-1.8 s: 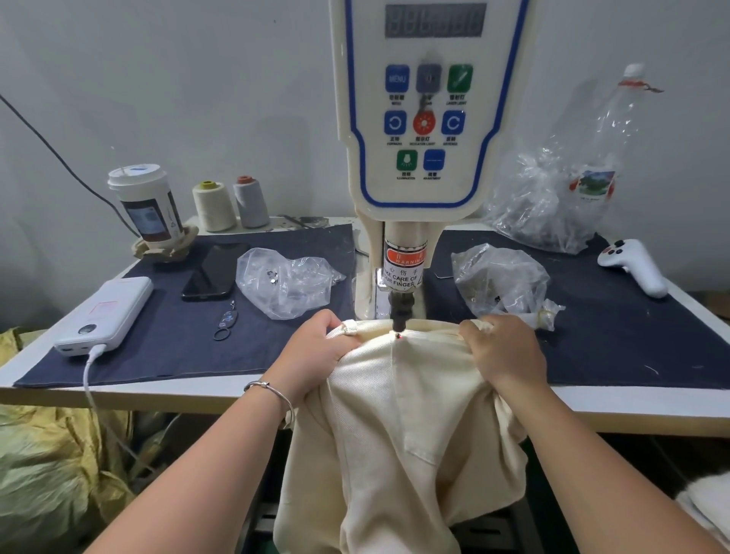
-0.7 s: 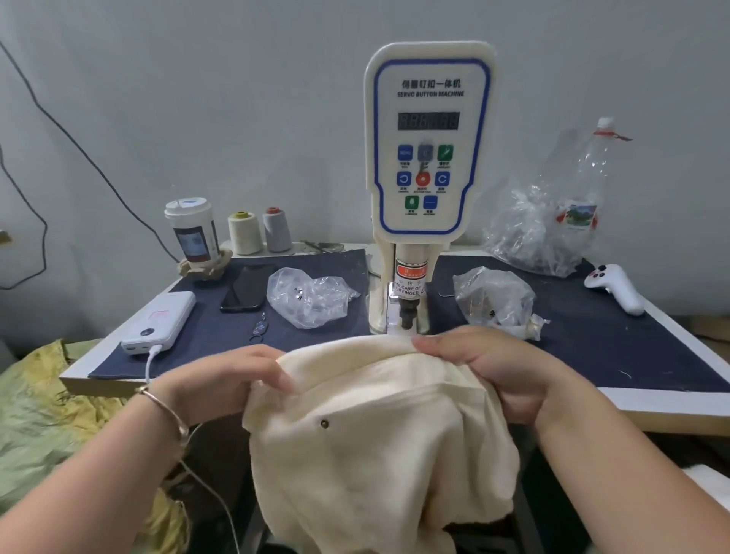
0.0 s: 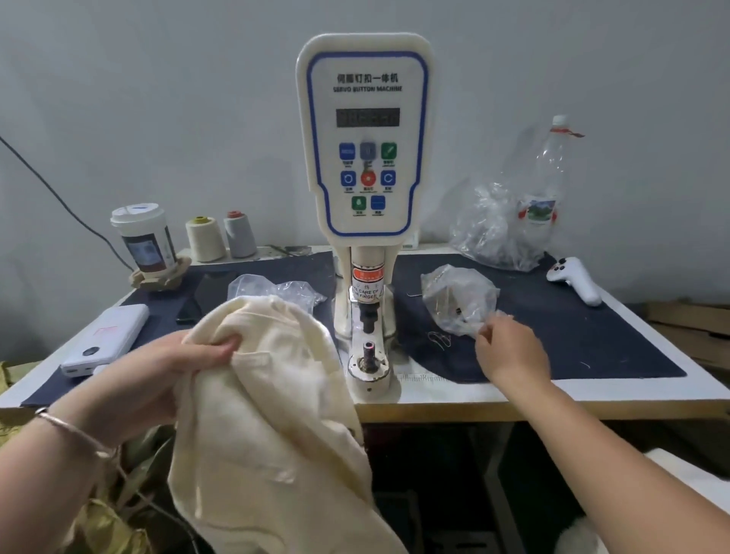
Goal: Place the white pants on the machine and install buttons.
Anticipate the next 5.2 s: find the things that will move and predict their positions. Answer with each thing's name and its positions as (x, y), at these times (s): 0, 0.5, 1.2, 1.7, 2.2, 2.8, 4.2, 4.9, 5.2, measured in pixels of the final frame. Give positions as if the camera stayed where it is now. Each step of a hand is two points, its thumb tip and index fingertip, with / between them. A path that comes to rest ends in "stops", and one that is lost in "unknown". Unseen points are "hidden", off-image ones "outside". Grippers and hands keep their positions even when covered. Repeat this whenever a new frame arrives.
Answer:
white pants: (274, 434) (291, 408) (290, 424) (291, 424) (295, 423) (295, 432) (297, 440) (288, 425) (278, 433)
small metal button cap: hidden hidden hidden hidden (453, 308) (383, 339) hidden hidden hidden
left hand: (245, 359)/(265, 351) (287, 342)/(293, 345) (289, 353)/(292, 357) (287, 353)/(289, 359) (288, 353)/(292, 359) (288, 354)/(290, 360) (288, 352)/(291, 356) (288, 355)/(286, 363) (281, 355)/(289, 363)
right hand: (488, 332)/(484, 346) (444, 312)/(446, 321) (455, 315)/(456, 320) (461, 305)/(463, 313) (457, 306)/(459, 305) (388, 333)/(385, 328) (408, 310)/(385, 321) (266, 294)/(260, 290) (270, 301)/(268, 298)

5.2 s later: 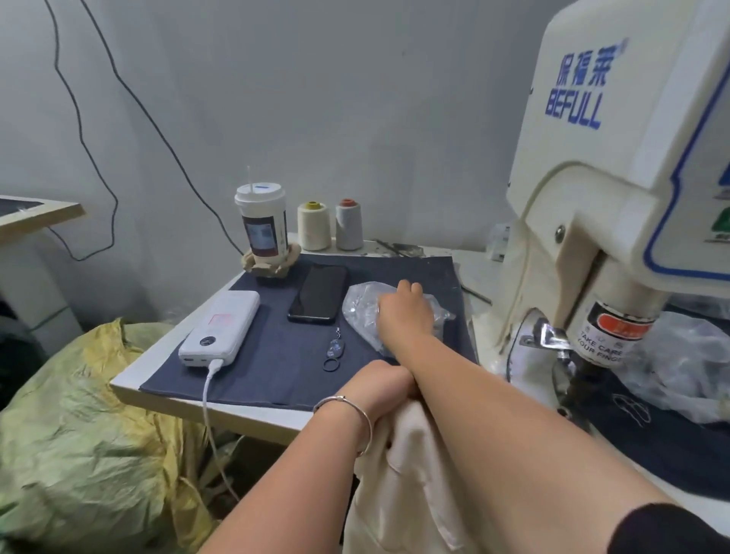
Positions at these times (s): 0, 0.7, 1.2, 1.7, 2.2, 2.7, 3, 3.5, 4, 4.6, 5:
white pants: (405, 485) (410, 490) (412, 492) (413, 492) (419, 494) (422, 512) (429, 493) (420, 483) stops
small metal button stud: hidden hidden hidden hidden hidden (395, 317) hidden hidden hidden (695, 466) (689, 460)
left hand: (412, 385)/(417, 394) (411, 381)/(417, 385) (412, 381)/(418, 386) (411, 385)/(413, 390) (416, 386)/(419, 390) (418, 369)/(424, 381) (433, 391)/(416, 384) stops
right hand: (392, 309)/(386, 304) (390, 301)/(382, 308) (390, 300)/(389, 302) (391, 300)/(387, 305) (388, 302)/(380, 292) (397, 320)/(398, 321) (579, 459)/(583, 472) (682, 441)/(685, 448) (690, 437)/(695, 439) (699, 455)/(680, 452) (664, 453)/(676, 453)

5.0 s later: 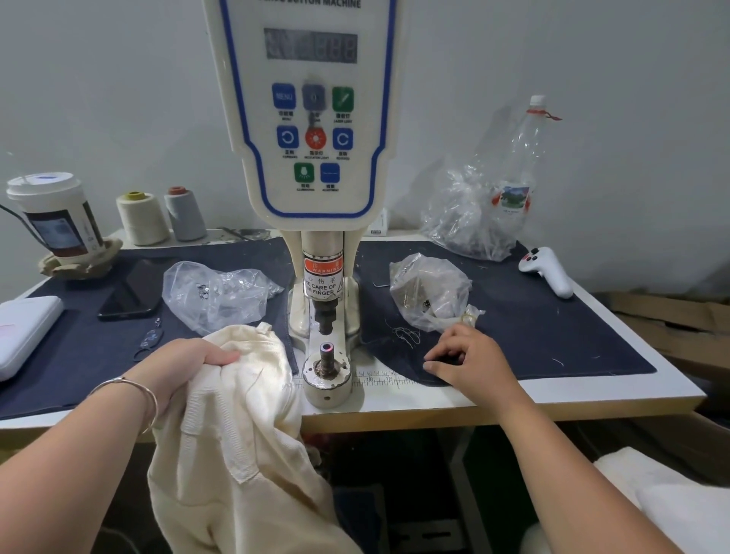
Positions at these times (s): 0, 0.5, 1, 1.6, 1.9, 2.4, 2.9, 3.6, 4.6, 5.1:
white pants: (237, 445) (241, 453) (244, 451) (242, 458) (237, 490) (298, 503) (320, 444) (324, 436) stops
small metal button stud: (425, 363) (344, 335) (324, 343) (324, 348) (324, 348) hidden hidden hidden hidden hidden
left hand: (240, 361)/(234, 366) (240, 359)/(231, 364) (241, 357)/(229, 360) (240, 358)/(233, 365) (252, 410)/(265, 403) (278, 439)/(285, 436) (307, 342)/(308, 367) (289, 328)/(268, 350) (287, 342)/(277, 356) (287, 348)/(278, 356)
right hand: (421, 363)/(423, 361) (347, 337)/(352, 340) (326, 343)/(332, 339) (345, 339)/(341, 340) (324, 393)/(324, 358) (376, 450)/(352, 420) (349, 324)/(345, 342) (351, 301)/(372, 331) (359, 309)/(358, 324) (358, 309)/(357, 325)

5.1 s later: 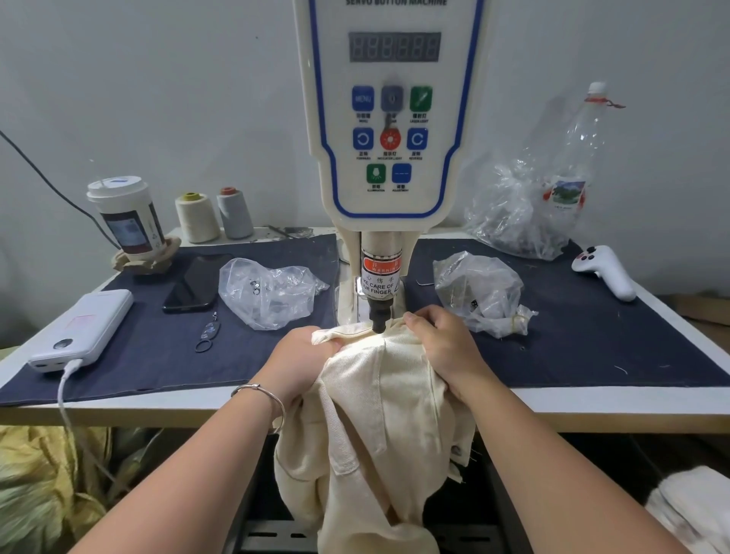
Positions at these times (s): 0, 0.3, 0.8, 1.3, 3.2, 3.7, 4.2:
white pants: (374, 434) (374, 436) (375, 427) (372, 454) hidden hidden outside
small metal button cap: hidden (380, 344) (378, 345) (378, 387) hidden hidden hidden
left hand: (336, 345)/(328, 353) (335, 339)/(323, 348) (337, 331)/(324, 341) (331, 361)/(346, 355) unknown
right hand: (406, 309)/(405, 324) (407, 312)/(407, 327) (411, 300)/(412, 318) (407, 327)/(401, 337) unknown

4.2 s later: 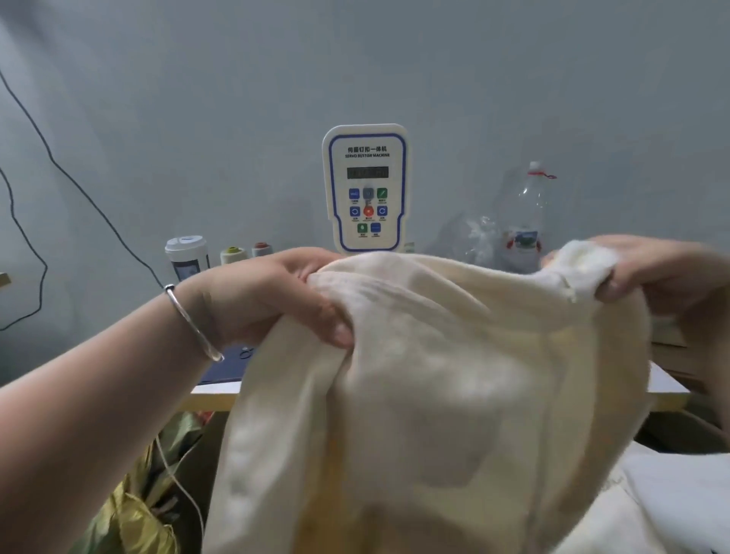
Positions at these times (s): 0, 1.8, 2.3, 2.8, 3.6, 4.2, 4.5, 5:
white pants: (433, 406) hidden (387, 385) (299, 423) (305, 384) (305, 389) (305, 393) (307, 402)

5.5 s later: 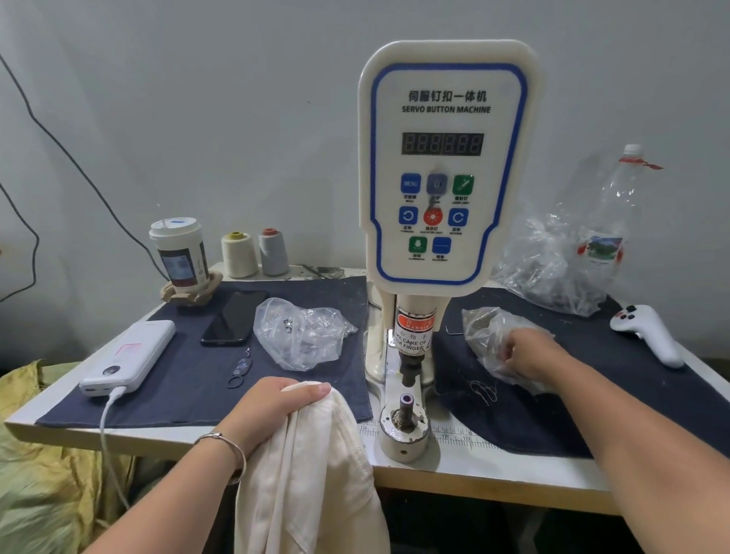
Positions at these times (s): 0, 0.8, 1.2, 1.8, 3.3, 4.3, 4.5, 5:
white pants: (311, 480) (310, 501) (310, 488) (310, 483) (297, 479) stops
small metal button cap: hidden hidden (507, 357) (412, 386) hidden hidden hidden hidden
left hand: (328, 384)/(309, 405) (329, 379)/(319, 404) (329, 380)/(309, 412) (328, 383)/(310, 408) (321, 378)/(293, 402) (309, 381)/(289, 402) (307, 381)/(286, 402) (306, 381)/(286, 408)
right hand: (502, 363)/(502, 358) (507, 353)/(507, 361) (510, 359)/(508, 362) (405, 383)/(404, 393) (319, 375)/(311, 370) (299, 335)/(298, 313) (297, 336)/(294, 319) (298, 328)/(296, 316)

